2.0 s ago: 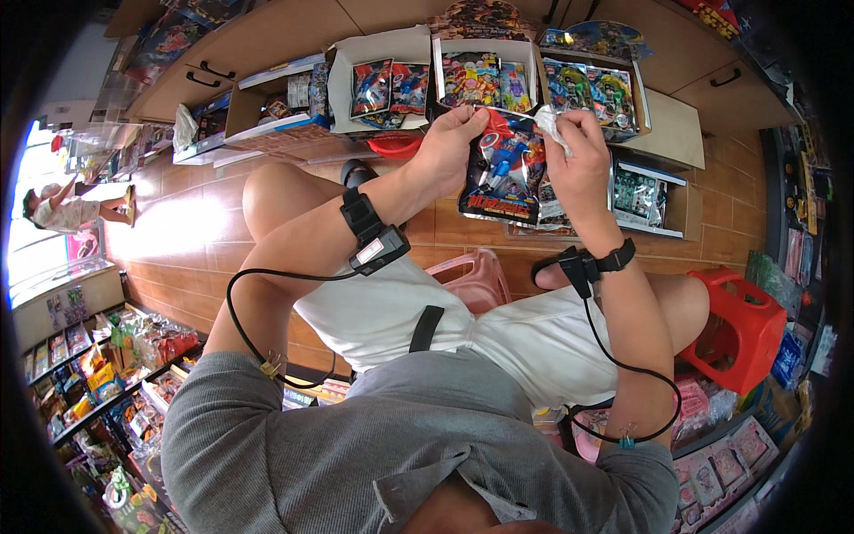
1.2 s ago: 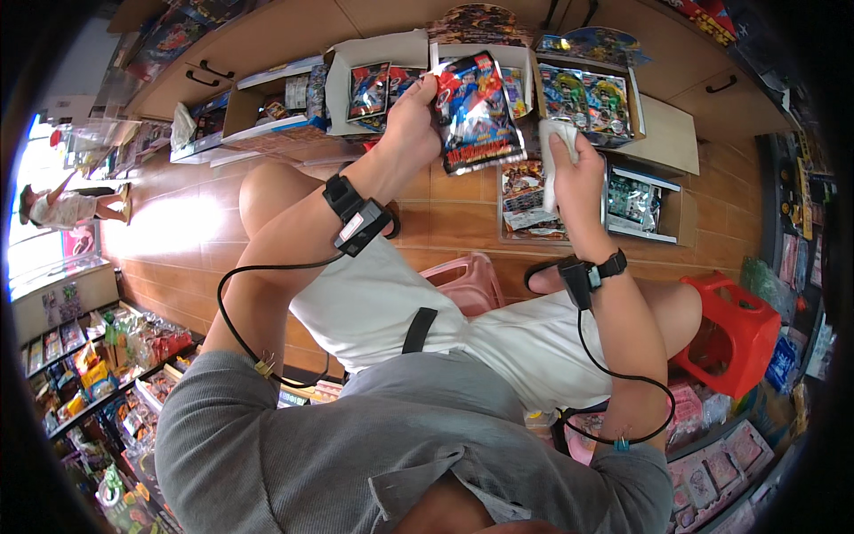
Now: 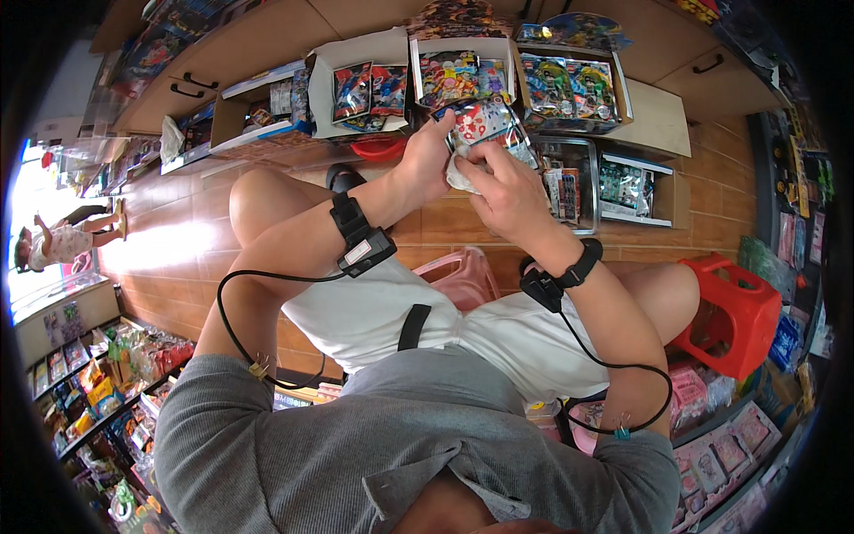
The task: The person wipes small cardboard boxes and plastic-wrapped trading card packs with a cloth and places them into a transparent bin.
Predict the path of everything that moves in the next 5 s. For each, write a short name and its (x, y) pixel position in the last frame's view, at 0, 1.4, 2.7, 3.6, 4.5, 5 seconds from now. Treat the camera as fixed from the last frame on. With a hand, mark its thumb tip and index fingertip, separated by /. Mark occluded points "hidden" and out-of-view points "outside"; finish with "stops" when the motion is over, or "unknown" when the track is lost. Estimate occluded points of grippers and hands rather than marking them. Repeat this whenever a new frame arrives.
white wiping cloth: (460, 175) (520, 143) (477, 135) (535, 200) (544, 160) (512, 186)
red and blue foil pack: (491, 133) (478, 126) (387, 95) stops
orange-brown foil pack: hidden hidden hidden (517, 202) (531, 153) (505, 133)
left hand: (447, 113)/(480, 121) (460, 115)/(471, 112) (458, 243)/(453, 230) (463, 223)/(460, 211) (503, 138)/(498, 172) (480, 141)/(499, 135)
right hand: (479, 186)/(465, 165) (508, 147)/(521, 132) (469, 137)/(474, 133) (532, 206)/(545, 204) (552, 180)/(552, 175) (522, 193)/(519, 183)

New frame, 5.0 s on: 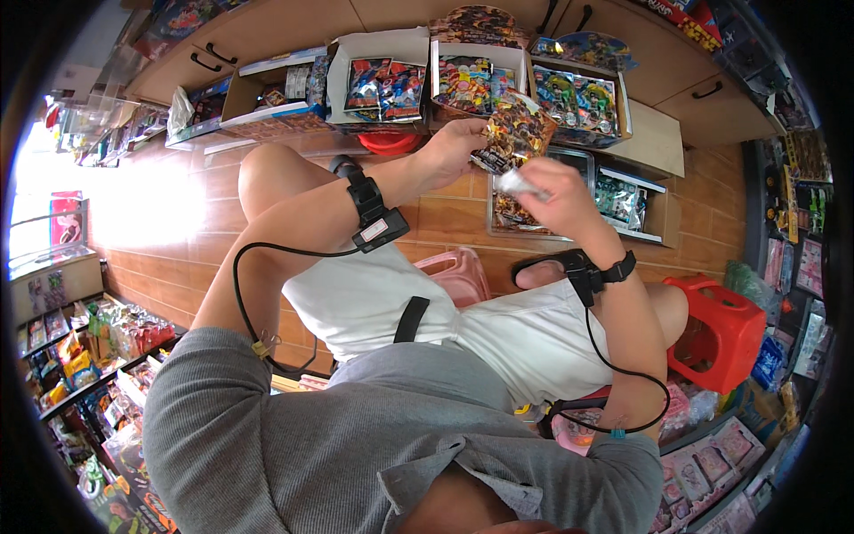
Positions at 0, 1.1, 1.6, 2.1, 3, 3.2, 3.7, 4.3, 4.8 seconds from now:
white wiping cloth: (518, 183) (549, 128) (503, 148) (552, 130) (499, 141) (501, 163) (514, 133) (528, 135) (536, 136)
orange-brown foil pack: (514, 135) (517, 146) (501, 196) (507, 169) (509, 126) (500, 122) (510, 175) (504, 152) (495, 133)
left hand: (490, 140)/(508, 136) (491, 147)/(508, 125) (496, 183)/(515, 151) (498, 165)/(513, 134) (490, 122)/(515, 126) (479, 112)/(505, 115) (494, 131)/(512, 131) (485, 120)/(506, 119) (479, 112)/(492, 108)
right hand: (527, 191)/(525, 180) (553, 140)/(551, 129) (516, 165)/(510, 145) (552, 133)/(560, 131) (502, 166)/(502, 139) (510, 173)/(498, 148) (534, 150)/(525, 124) (538, 151)/(529, 128) (532, 147)/(537, 131)

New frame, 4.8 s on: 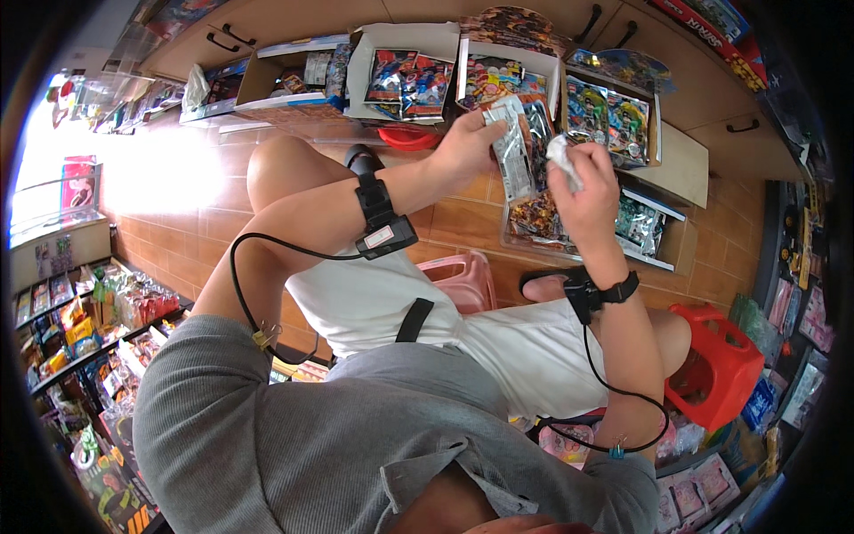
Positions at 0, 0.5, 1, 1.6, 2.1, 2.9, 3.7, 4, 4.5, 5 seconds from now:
white wiping cloth: (562, 158) (593, 182) (574, 171) (575, 178) (567, 183) (552, 191) (551, 189) (552, 190) (557, 194) (559, 198)
orange-brown foil pack: (519, 147) (557, 136) (519, 108) (413, 65) (439, 78) (437, 77) (473, 56) (502, 84) (509, 85) (517, 85)
left hand: (505, 124)/(519, 120) (525, 127)/(525, 112) (502, 112)/(501, 114) (404, 72)/(398, 61) (456, 77)/(448, 67) (438, 81)/(423, 74) (444, 54)/(447, 46) (495, 90)/(486, 75) (525, 124)/(515, 105) (536, 109)/(520, 108)
right hand: (556, 169)/(564, 153) (581, 151)/(578, 144) (582, 144)/(571, 145) (575, 159)/(568, 156) (567, 178)/(564, 175) (550, 177)/(542, 166) (549, 177)/(541, 165) (550, 178)/(543, 166) (554, 178)/(549, 168) (558, 182)/(553, 171)

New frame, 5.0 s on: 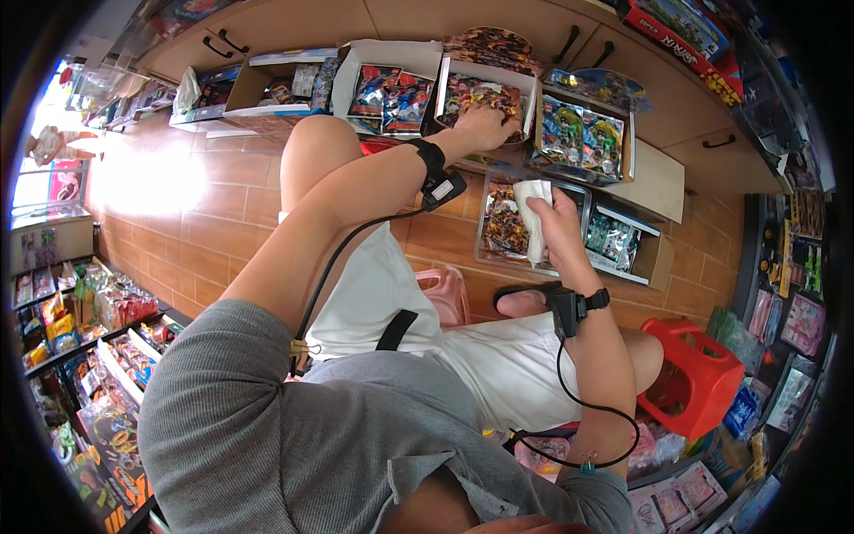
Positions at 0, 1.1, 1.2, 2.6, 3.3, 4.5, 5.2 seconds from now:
white wiping cloth: (532, 214) (521, 217) (520, 216) (563, 196) (508, 164) (505, 171) (551, 191)
orange-brown foil pack: hidden (510, 218) (510, 218) (514, 186) (500, 193) (501, 165) (495, 137)
left hand: (513, 128)/(498, 126) (477, 131)/(479, 130) (473, 132)/(476, 131) (499, 139)/(496, 133) (497, 143)/(521, 157) (481, 121)/(513, 136) (458, 92)/(506, 105)
right hand: (532, 198)/(527, 187) (522, 222)/(530, 221) (521, 220)/(530, 223) (561, 196)/(550, 191) (518, 188)/(514, 161) (520, 191)/(508, 165) (553, 172)/(544, 169)

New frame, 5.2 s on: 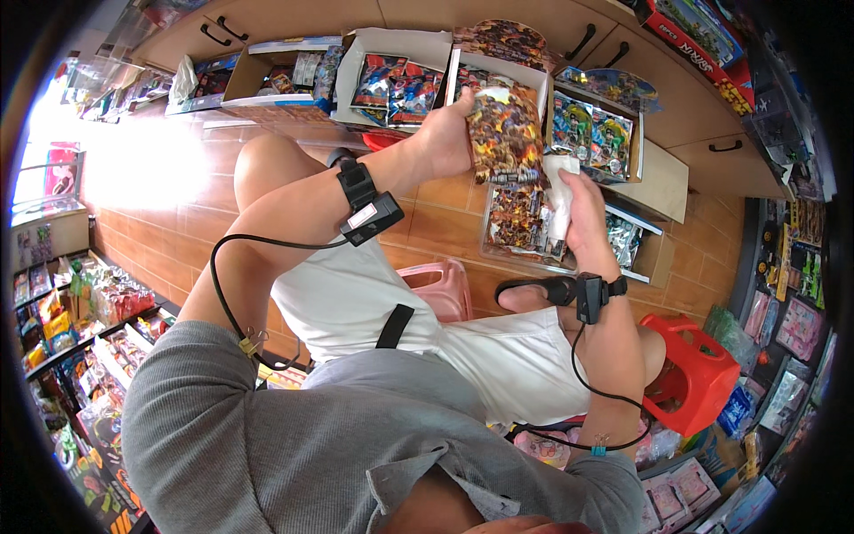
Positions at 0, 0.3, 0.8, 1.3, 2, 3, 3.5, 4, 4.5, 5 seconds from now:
white wiping cloth: (559, 190) (557, 203) (506, 187) (547, 164) (558, 164) (541, 120) (532, 119) (549, 210) stops
orange-brown foil pack: (506, 133) (519, 145) (518, 142) (512, 153) (519, 157) (512, 94) (475, 98) stops
left hand: (469, 86)/(518, 101) (490, 113)/(505, 118) (501, 136)/(518, 135) (502, 141)/(520, 135) (510, 148)/(527, 142) (486, 225)/(485, 206) (458, 239)/(458, 218) (460, 240)/(462, 220) (467, 242)/(473, 222) (468, 240)/(476, 220)
right hand: (562, 171)/(552, 166) (535, 183)/(540, 168) (506, 196)/(510, 173) (550, 182)/(547, 156) (546, 168)/(555, 166) (523, 97)/(526, 103) (521, 119)/(520, 118) (550, 216)/(553, 217) (557, 230)/(558, 222) (556, 218)/(559, 217)

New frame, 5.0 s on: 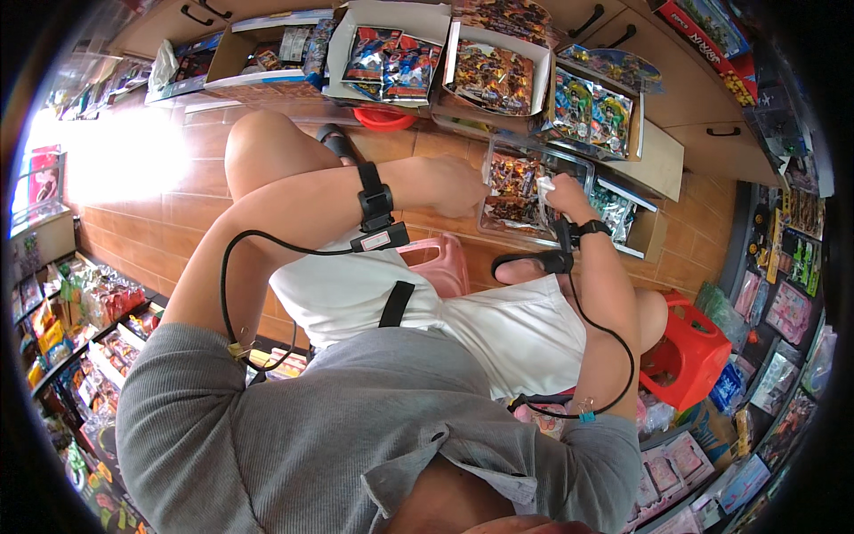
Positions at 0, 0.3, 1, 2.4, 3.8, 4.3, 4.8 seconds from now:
white wiping cloth: (544, 190) (568, 177) (565, 160) (502, 71) (540, 100) (522, 74) hidden
orange-brown foil pack: (514, 81) (514, 81) (514, 81) hidden (482, 68) (432, 41) (397, 8)
orange-brown foil pack: (476, 71) (476, 71) (476, 71) (476, 71) (475, 54) (426, 33) (392, 4)
orange-brown foil pack: (523, 187) (538, 187) (501, 123) (441, 6) (451, 36) (400, 22) outside
left hand: (466, 217)/(473, 195) (485, 214)/(488, 180) (496, 124)/(499, 131) (426, 0)/(442, 2) (452, 31)/(474, 34) (401, 8)/(421, 10) outside
right hand: (550, 191)/(553, 189) (562, 176)/(561, 177) (571, 133)/(560, 132) (495, 68)/(511, 64) (562, 70)/(551, 67) (539, 33)/(523, 40) (480, 76)/(514, 80)

